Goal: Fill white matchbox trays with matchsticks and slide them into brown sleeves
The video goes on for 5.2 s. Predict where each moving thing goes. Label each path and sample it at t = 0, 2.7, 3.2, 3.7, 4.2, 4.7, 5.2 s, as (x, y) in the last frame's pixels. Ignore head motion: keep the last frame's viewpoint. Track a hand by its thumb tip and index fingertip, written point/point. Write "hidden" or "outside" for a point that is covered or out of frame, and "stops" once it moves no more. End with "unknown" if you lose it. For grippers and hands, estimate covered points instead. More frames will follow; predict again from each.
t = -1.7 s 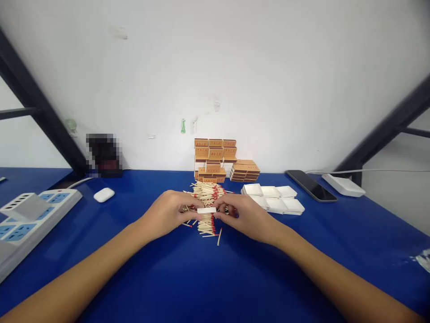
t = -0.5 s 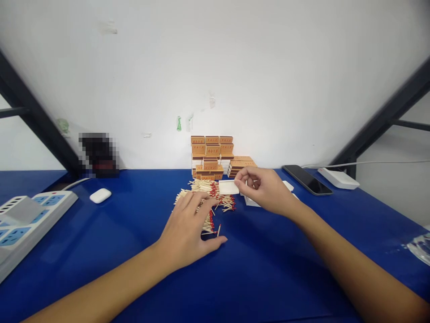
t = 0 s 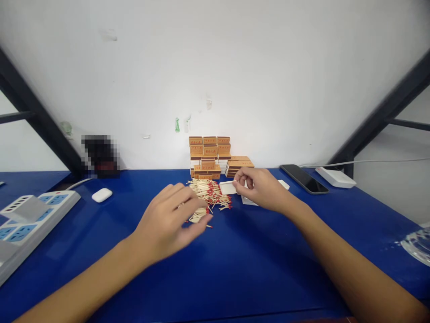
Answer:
white matchbox tray: (228, 188) (264, 191) (254, 193) (255, 193) (257, 194) (257, 194) (252, 191)
right hand: (235, 183)/(237, 185) (265, 192)/(277, 199) (261, 188)/(269, 195) (255, 195)/(257, 194) (235, 192)/(236, 193) (215, 207)/(222, 214) (240, 190)/(245, 192)

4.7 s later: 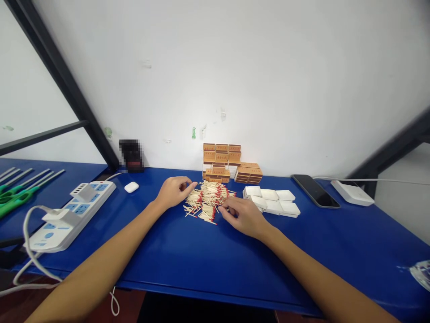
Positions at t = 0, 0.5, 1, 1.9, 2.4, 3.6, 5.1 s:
white matchbox tray: (259, 202) (254, 199) (254, 203) (226, 223) (222, 228) (199, 232) (202, 223)
left hand: (195, 184)/(190, 189) (195, 186)/(191, 188) (198, 189)/(193, 188) (202, 194)/(198, 194) (206, 202)/(200, 201) (195, 243)/(195, 231) (202, 231)/(192, 225)
right hand: (222, 208)/(227, 215) (245, 196)/(250, 198) (262, 207)/(263, 209) (230, 227)/(233, 218) (232, 237)/(232, 227) (209, 223)/(213, 216) (207, 221)/(214, 222)

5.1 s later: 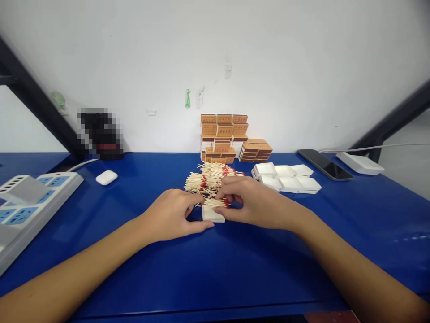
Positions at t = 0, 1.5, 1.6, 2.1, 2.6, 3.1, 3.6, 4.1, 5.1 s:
bunch of red-tipped matchsticks: (216, 203) (212, 213) (212, 212) (211, 213) (212, 212) (212, 212) (211, 214) stops
left hand: (211, 223)/(195, 217) (212, 224)/(202, 213) (212, 224)/(199, 215) (211, 224)/(199, 215) (211, 224)/(203, 212) (211, 224)/(203, 212) (214, 227)/(194, 216) stops
right hand: (218, 210)/(227, 210) (221, 210)/(224, 215) (221, 211)/(222, 215) (219, 208)/(218, 212) (222, 211)/(226, 216) (226, 214)/(229, 218) (215, 213)/(216, 218) (214, 218)/(218, 223) (214, 218)/(218, 222)

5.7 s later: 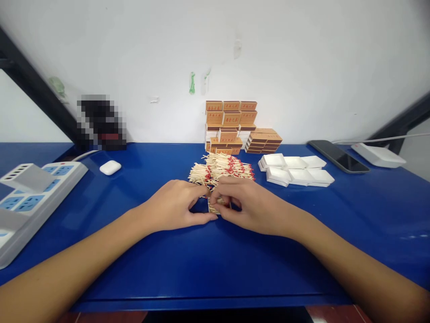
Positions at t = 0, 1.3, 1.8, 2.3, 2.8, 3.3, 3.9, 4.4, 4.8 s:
left hand: (215, 215)/(197, 209) (215, 216)/(207, 204) (215, 216)/(207, 204) (215, 216)/(208, 204) (215, 215)/(207, 203) (216, 215)/(208, 203) (215, 215)/(198, 208) (215, 215)/(201, 207) (215, 215)/(209, 202)
right hand: (218, 207)/(217, 211) (227, 204)/(228, 208) (225, 198)/(224, 203) (230, 203)/(231, 208) (229, 199)/(225, 204) (228, 202)/(229, 208) (224, 208)/(222, 215) (226, 208)/(221, 216) (227, 199)/(229, 205)

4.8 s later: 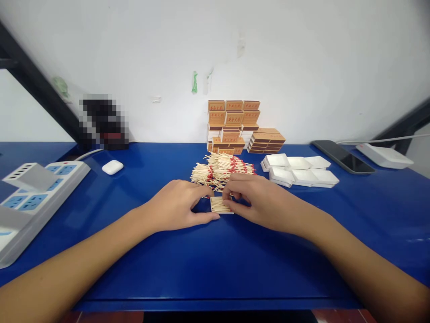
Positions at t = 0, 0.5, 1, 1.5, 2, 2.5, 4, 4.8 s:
white matchbox tray: (221, 205) (222, 206) (222, 206) (222, 206) (222, 205) (221, 205) (224, 211) (234, 177)
bunch of red-tipped matchsticks: (220, 205) (221, 205) (222, 205) (222, 205) (221, 204) (222, 204) hidden (233, 176)
brown matchbox sleeve: hidden hidden hidden hidden hidden (264, 132) (220, 190) (206, 171)
left hand: (217, 215)/(211, 202) (217, 216)/(208, 203) (217, 216)/(211, 202) (218, 215)/(210, 203) (217, 216)/(211, 203) (217, 214)/(211, 202) (219, 204)/(218, 182) (206, 183)/(209, 167)
right hand: (230, 200)/(231, 205) (228, 198)/(228, 202) (230, 200)/(231, 204) (229, 197)/(232, 201) (226, 201)/(226, 206) (274, 136)/(275, 136) (228, 203)/(231, 185) (243, 188)/(241, 176)

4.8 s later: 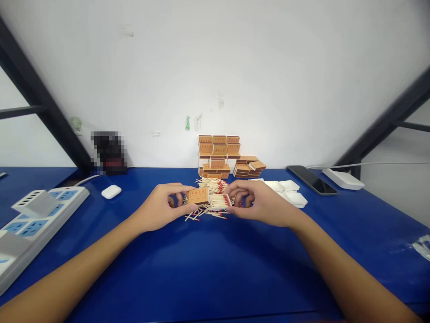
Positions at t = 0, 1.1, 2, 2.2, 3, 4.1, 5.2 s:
white matchbox tray: (220, 201) (220, 201) (204, 194) hidden hidden hidden hidden
brown matchbox sleeve: (198, 196) (201, 201) (202, 194) (186, 176) (193, 166) stops
white matchbox tray: (261, 198) (261, 198) (261, 198) (261, 198) (264, 191) (214, 237) (216, 233)
left hand: (198, 207)/(201, 192) (197, 212)/(202, 194) (201, 205)/(200, 187) (187, 186)/(186, 173) (191, 170)/(185, 164) (212, 250)/(191, 234) (210, 241)/(204, 231)
right hand: (228, 211)/(227, 201) (228, 210)/(228, 197) (209, 213)/(203, 186) (214, 208)/(210, 182) (255, 181)/(253, 181) (216, 234)/(214, 233) (198, 194)/(201, 197)

